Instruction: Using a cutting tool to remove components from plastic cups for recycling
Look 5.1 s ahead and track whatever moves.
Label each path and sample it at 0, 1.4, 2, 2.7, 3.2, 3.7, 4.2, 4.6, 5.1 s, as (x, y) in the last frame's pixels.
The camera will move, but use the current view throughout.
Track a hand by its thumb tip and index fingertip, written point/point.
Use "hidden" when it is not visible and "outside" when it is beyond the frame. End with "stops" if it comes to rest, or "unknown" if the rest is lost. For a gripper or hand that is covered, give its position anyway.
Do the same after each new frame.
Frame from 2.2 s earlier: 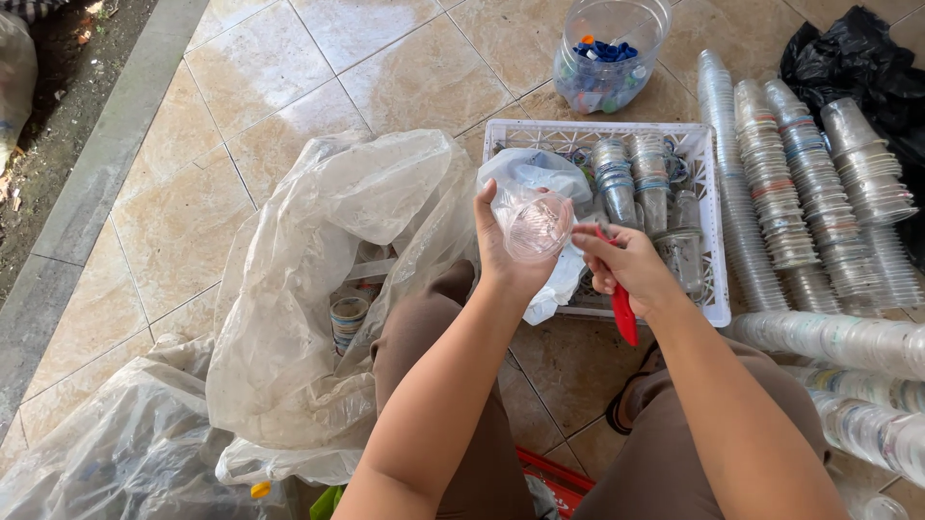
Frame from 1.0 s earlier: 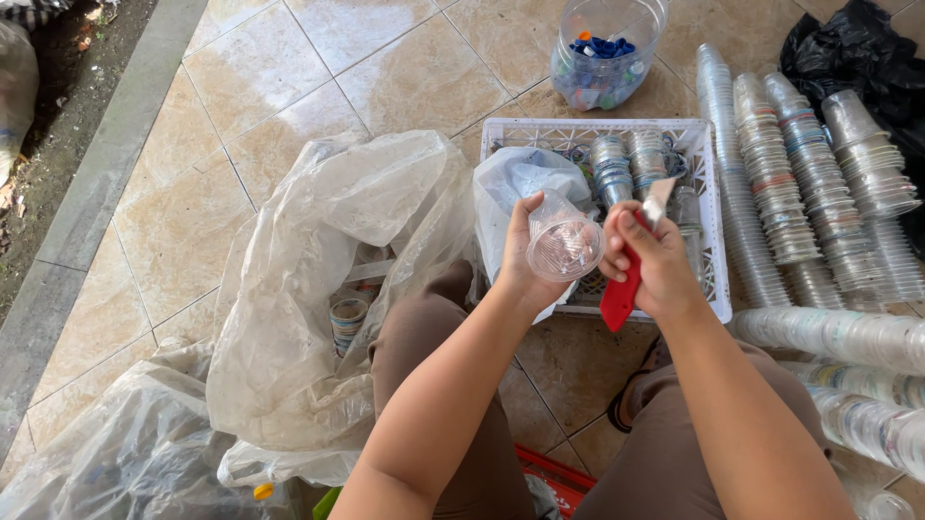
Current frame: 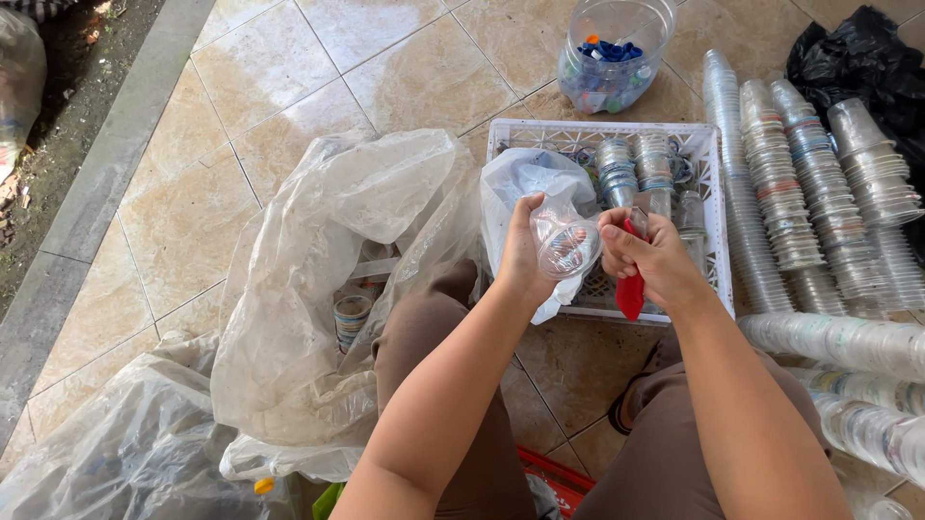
clear ribbed plastic cup: (559, 240) (568, 189) (552, 192) (545, 195) (544, 193) (553, 199) (545, 193) (544, 194) (549, 201)
left hand: (538, 189)/(558, 210) (556, 186)/(578, 188) (525, 180)/(569, 187) (534, 178)/(553, 187) (546, 190)/(559, 193) (559, 197)/(561, 199) (555, 192)/(550, 189) (559, 196)/(547, 194) (567, 196)/(556, 197)
right hand: (607, 228)/(599, 223) (616, 215)/(612, 216) (643, 205)/(629, 215) (624, 216)/(605, 227) (626, 215)/(600, 236) (643, 208)/(612, 226) (631, 215)/(603, 237) (629, 215)/(596, 233) (634, 210)/(597, 225)

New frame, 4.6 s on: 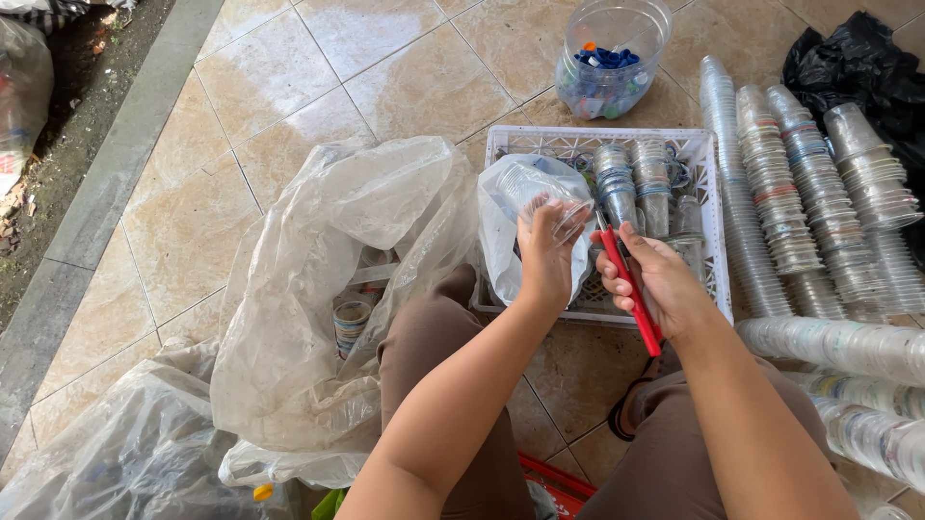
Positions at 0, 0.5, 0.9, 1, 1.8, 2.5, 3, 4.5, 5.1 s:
left hand: (558, 201)/(546, 198) (566, 200)/(555, 201) (556, 194)/(540, 196) (559, 199)/(544, 199) (572, 208)/(552, 212) (537, 187)/(569, 185) (560, 191)/(552, 172) (533, 179)/(551, 184) (541, 181)/(549, 176)
right hand: (627, 218)/(595, 236) (632, 214)/(596, 229) (627, 215)/(592, 231) (626, 216)/(590, 230) (634, 216)/(594, 231) (627, 232)/(616, 221) (629, 239)/(608, 239) (626, 228)/(600, 237) (620, 229)/(606, 259)

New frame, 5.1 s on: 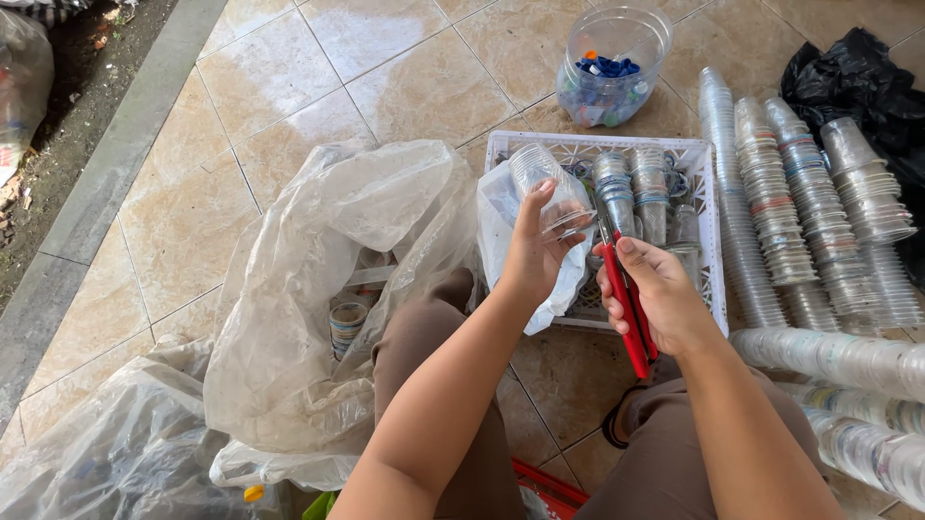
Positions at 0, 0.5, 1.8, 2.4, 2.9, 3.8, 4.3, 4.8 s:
red utility knife: (620, 289) (623, 288) (629, 293) (629, 293) (626, 296) (624, 288) (629, 309) (643, 322)
clear ribbed plastic cup: (551, 191) (552, 195) (549, 193) (555, 187) (555, 193) (567, 176) (582, 202) (595, 207)
left hand: (546, 184)/(553, 179) (557, 190)/(558, 183) (546, 186)/(547, 181) (561, 182)/(552, 184) (542, 179)/(549, 193) (572, 187)/(565, 173) (608, 227)/(579, 208) (625, 232)/(582, 200)
right hand: (624, 234)/(609, 263) (626, 232)/(610, 261) (628, 234)/(612, 266) (628, 236)/(611, 264) (624, 239)/(604, 264) (636, 238)/(611, 246) (641, 264)/(611, 264) (643, 272)/(623, 281)

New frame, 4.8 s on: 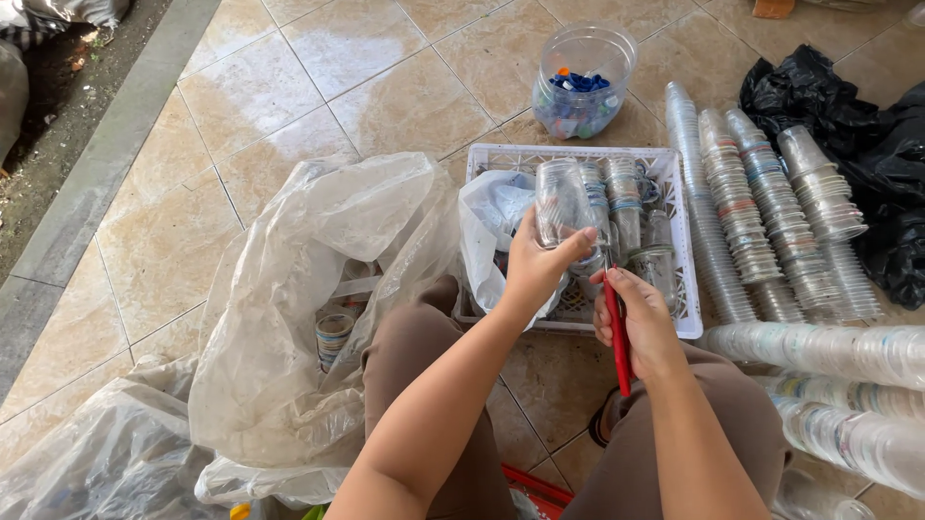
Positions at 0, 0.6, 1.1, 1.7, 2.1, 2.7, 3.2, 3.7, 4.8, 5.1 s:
red utility knife: (616, 318) (590, 318) (591, 305) (602, 286) (639, 286) (613, 289) (641, 293) (662, 301) (635, 287) (632, 290)
clear ribbed plastic cup: (567, 209) (533, 216) (472, 205) (522, 232) (500, 213) (564, 281) (608, 255) (627, 265) (587, 252) (588, 249)
left hand: (594, 231)/(556, 204) (562, 228)/(526, 213) (496, 206)/(465, 202) (491, 207)/(525, 234) (501, 208)/(509, 216) (556, 224)/(587, 237) (630, 299)/(589, 203) (654, 309)/(619, 201) (606, 267)/(579, 194) (608, 270)/(586, 194)
right hand: (614, 270)/(596, 279) (580, 267)/(566, 278) (578, 249)/(569, 268) (583, 266)/(596, 265) (658, 249)/(633, 249) (582, 294)/(595, 256) (640, 257)/(643, 263) (717, 262)/(668, 273) (626, 282)/(638, 236) (623, 286)/(635, 241)

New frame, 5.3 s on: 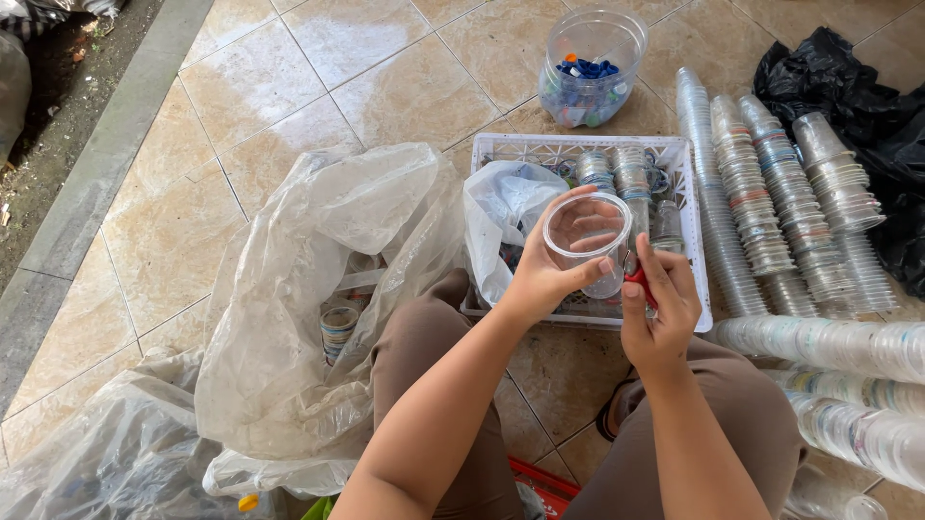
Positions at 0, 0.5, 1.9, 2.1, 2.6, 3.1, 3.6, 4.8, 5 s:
red utility knife: (637, 280) (637, 278) (634, 275) (615, 281) (598, 281) (604, 284) (612, 281) (625, 279) (625, 282)
clear ribbed plastic cup: (591, 241) (595, 241) (572, 245) (559, 250) (537, 248) (553, 251) (559, 258) stops
left hand: (617, 264)/(593, 183) (622, 264)/(592, 185) (599, 260)/(568, 195) (581, 263)/(555, 199) (557, 262)/(531, 193) (577, 274)/(550, 197) (588, 286)/(561, 205) (583, 305)/(569, 221) (583, 301)/(570, 218)
right hand: (629, 279)/(642, 231) (633, 280)/(643, 233) (630, 270)/(636, 225) (609, 280)/(609, 237) (592, 280)/(593, 239) (593, 288)/(601, 245) (603, 286)/(613, 243) (623, 283)/(625, 240) (630, 288)/(622, 238)

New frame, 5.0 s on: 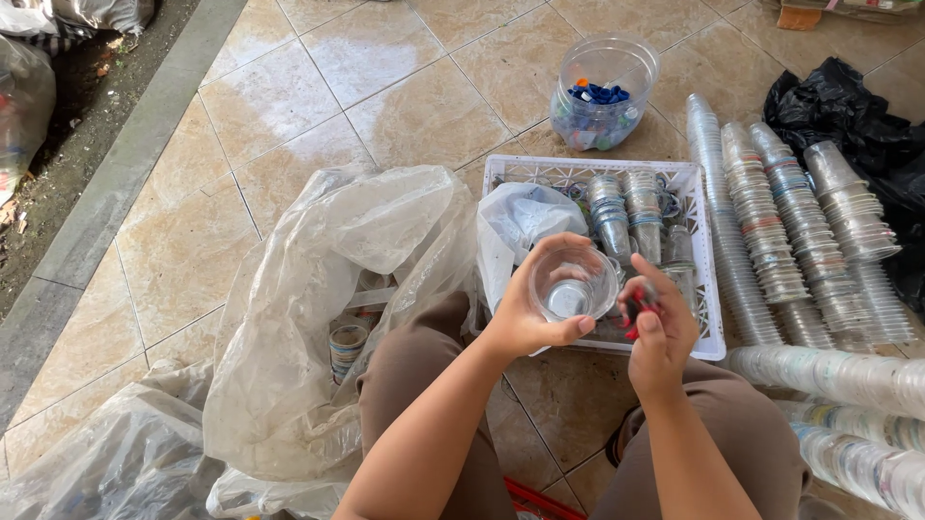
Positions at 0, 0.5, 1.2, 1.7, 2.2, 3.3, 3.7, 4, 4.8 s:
red utility knife: (639, 306) (661, 319) (617, 304) (587, 297) (535, 340) (816, 276) (735, 302) (659, 264) (692, 337)
clear ribbed plastic cup: (572, 286) (583, 292) (532, 306) (499, 279) (494, 272) (774, 274) hidden hidden hidden
thin plastic cup rim: hidden hidden hidden (480, 237) (461, 262) (397, 264) (455, 255) (477, 255) (515, 287)
clear plastic cup: (679, 283) (679, 283) (679, 283) (679, 283) (679, 283) (679, 283) (679, 283) (636, 287) (649, 296)
left hand: (599, 325)/(585, 241) (608, 333)/(601, 250) (540, 271)/(556, 258) (493, 239)/(499, 219) (454, 333)/(455, 219) (347, 268)/(381, 244) (402, 252)/(441, 234) (420, 249)/(466, 236) (494, 268)/(511, 263)
right hand: (645, 313)/(636, 261) (634, 305)/(628, 298) (592, 282)/(589, 288) (560, 275)/(569, 265) (543, 257)/(531, 292) (751, 281)/(808, 250) (687, 272)/(696, 260) (642, 234)/(644, 245) (677, 310)/(671, 292)

